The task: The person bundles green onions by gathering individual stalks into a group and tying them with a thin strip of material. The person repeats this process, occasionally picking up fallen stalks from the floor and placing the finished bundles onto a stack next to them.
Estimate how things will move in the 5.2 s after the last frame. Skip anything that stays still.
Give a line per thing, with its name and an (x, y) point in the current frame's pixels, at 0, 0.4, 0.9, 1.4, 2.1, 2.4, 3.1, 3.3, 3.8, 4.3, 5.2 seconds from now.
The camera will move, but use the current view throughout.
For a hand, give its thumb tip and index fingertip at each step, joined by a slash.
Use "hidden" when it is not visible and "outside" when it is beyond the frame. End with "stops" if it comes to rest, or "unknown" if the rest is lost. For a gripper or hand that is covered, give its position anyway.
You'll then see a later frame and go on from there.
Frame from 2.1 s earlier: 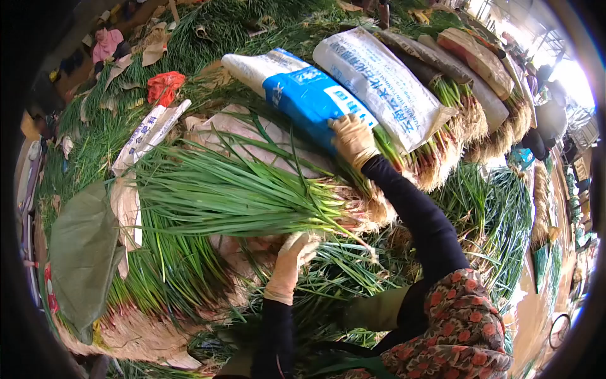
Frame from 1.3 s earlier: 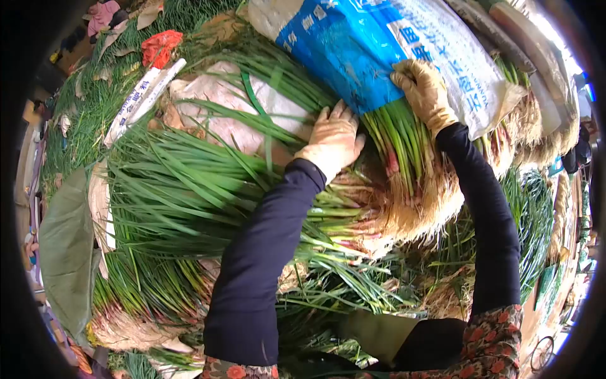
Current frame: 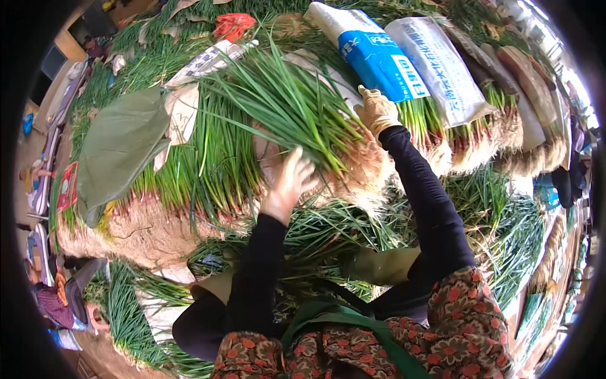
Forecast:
gathered bunch of green onions: hidden hidden (296, 208) (257, 211) (283, 221) (245, 233) (259, 229) (265, 229) (272, 232) (250, 229) (265, 226)
left hand: (296, 153)/(306, 155) (315, 259)/(312, 252) (303, 240)/(311, 237) (280, 247)/(285, 241) (305, 247)/(312, 250) (265, 254)/(275, 250) (283, 249)/(284, 247) (285, 249)/(288, 249) (288, 251)/(288, 250) (266, 253)/(273, 244) (291, 247)/(293, 246)
right hand: (355, 103)/(363, 90) (348, 202)/(348, 198) (313, 253)/(312, 248) (327, 234)/(322, 231) (305, 231)/(308, 230) (309, 256)/(310, 256) (307, 235)/(314, 229) (292, 232)/(294, 230) (304, 209)/(298, 217) (323, 209)/(323, 205) (282, 241)/(286, 236)

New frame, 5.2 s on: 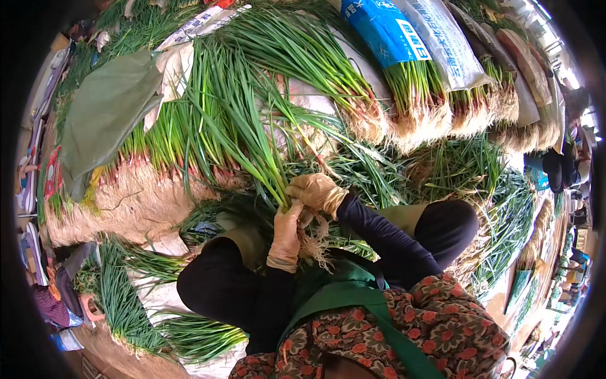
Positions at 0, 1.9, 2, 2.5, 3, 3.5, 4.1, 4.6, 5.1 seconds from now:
gathered bunch of green onions: (270, 178) (252, 178) (256, 176) (241, 178) (262, 181) (270, 176) (261, 174) (286, 179) (308, 189)
left hand: (298, 200)/(300, 199) (274, 192)/(281, 179) (278, 191)/(287, 183) (270, 195)/(276, 196) (288, 191)/(297, 186) (296, 194)/(308, 195) (292, 191)/(299, 186) (318, 197)/(325, 193) (340, 210)/(347, 208)
right hand: (290, 193)/(292, 189) (328, 167)/(330, 161) (336, 133)/(341, 132) (290, 120)/(299, 92) (310, 211)/(309, 207) (316, 161)/(318, 161) (324, 172)/(319, 162) (385, 181)/(372, 186) (353, 211)/(342, 202)

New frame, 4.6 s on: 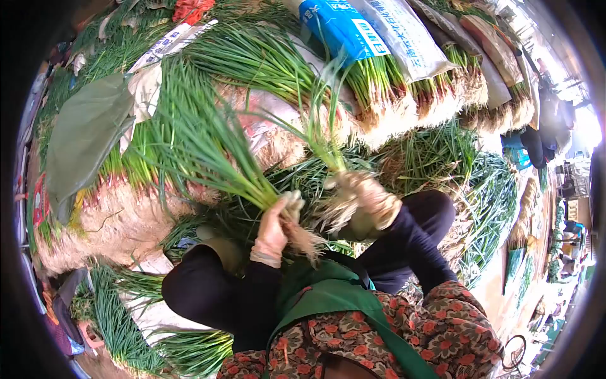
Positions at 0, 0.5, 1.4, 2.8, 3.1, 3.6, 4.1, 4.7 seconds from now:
gathered bunch of green onions: (251, 185) (273, 192) (246, 161) (244, 177) (251, 177) (221, 165) (239, 175) (242, 178)
left hand: (284, 199)/(291, 195) (306, 210)/(313, 207) (272, 175)/(281, 168) (274, 191)/(281, 193) (279, 193)/(287, 194) (245, 181)/(254, 171) (271, 185)/(277, 190) (268, 192)/(280, 199)
right hand: (345, 176)/(332, 182) (319, 209)/(309, 201) (387, 131)/(384, 120) (293, 141)/(291, 151) (275, 158)/(271, 165) (329, 105)/(332, 103) (285, 190)/(282, 182) (264, 175)/(263, 179)

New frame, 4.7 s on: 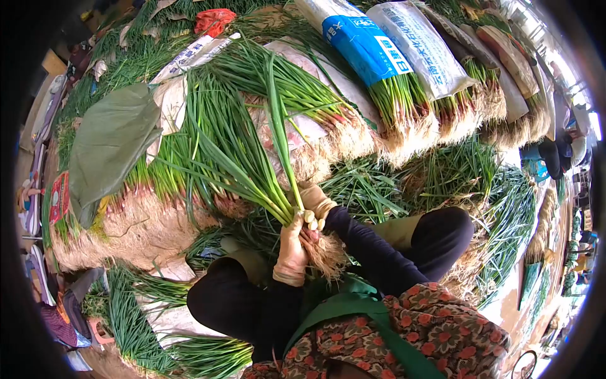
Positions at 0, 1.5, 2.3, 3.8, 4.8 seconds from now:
gathered bunch of green onions: (272, 195) (264, 210) (240, 210) (254, 201) (256, 196)
left hand: (298, 211)/(309, 218) (291, 221)/(296, 220) (262, 225)/(279, 225) (271, 213)/(289, 206) (270, 217)/(289, 207)
right hand: (292, 193)/(291, 196) (300, 198)/(299, 204) (336, 183)/(333, 184) (291, 184)/(299, 176) (298, 157)/(307, 153)

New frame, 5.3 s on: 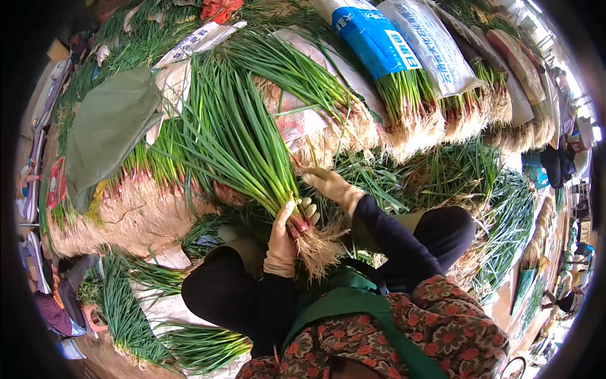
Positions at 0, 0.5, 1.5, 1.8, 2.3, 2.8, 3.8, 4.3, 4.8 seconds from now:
gathered bunch of green onions: (270, 185) (265, 187) (279, 198) (266, 200) (273, 216) (246, 196) (258, 187) (249, 184) (263, 195)
small bunch of green onions: hidden hidden hidden (294, 151) (117, 261) (156, 273) stops
left hand: (289, 203)/(300, 200) (274, 211)/(292, 208) (306, 220)/(317, 218) (297, 216)/(305, 221) (294, 222)/(296, 217) (278, 209)/(280, 200) (286, 206)/(297, 201) (276, 200)/(286, 190) (288, 210)/(301, 203)
right hand: (307, 182)/(303, 177) (325, 174)/(332, 170) (292, 200)/(298, 184) (288, 193)/(287, 186) (115, 295)/(112, 282) (268, 164)/(270, 160) (310, 204)/(305, 196) (338, 137)/(345, 134) (312, 187)/(308, 190)

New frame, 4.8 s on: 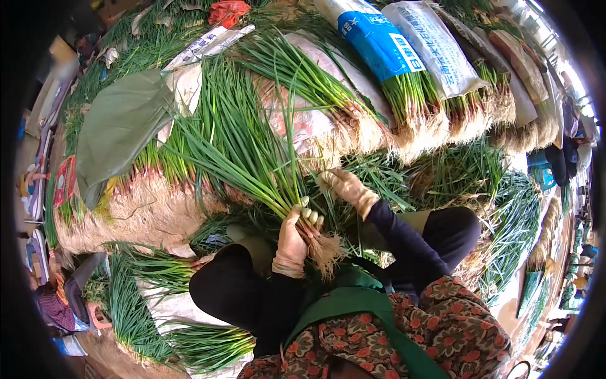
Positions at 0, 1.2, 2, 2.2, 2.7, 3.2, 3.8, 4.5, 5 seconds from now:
gathered bunch of green onions: (273, 191) (242, 182) (284, 192) (282, 197) (248, 184) (274, 188) (254, 191) (283, 186) (284, 187)
left hand: (296, 206)/(309, 200) (258, 204)/(269, 209) (307, 207)/(312, 205) (304, 212)/(311, 211) (267, 201)/(280, 204) (303, 202)/(313, 196) (276, 204)/(282, 207) (311, 205)/(321, 205) (315, 206)/(327, 205)
right hand: (321, 184)/(316, 187) (346, 153)/(344, 143) (321, 184)/(307, 195) (315, 171)/(311, 177) (342, 198)/(342, 195) (326, 221)/(319, 217) (328, 197)/(324, 197) (319, 212)/(313, 204) (216, 126)/(212, 119)

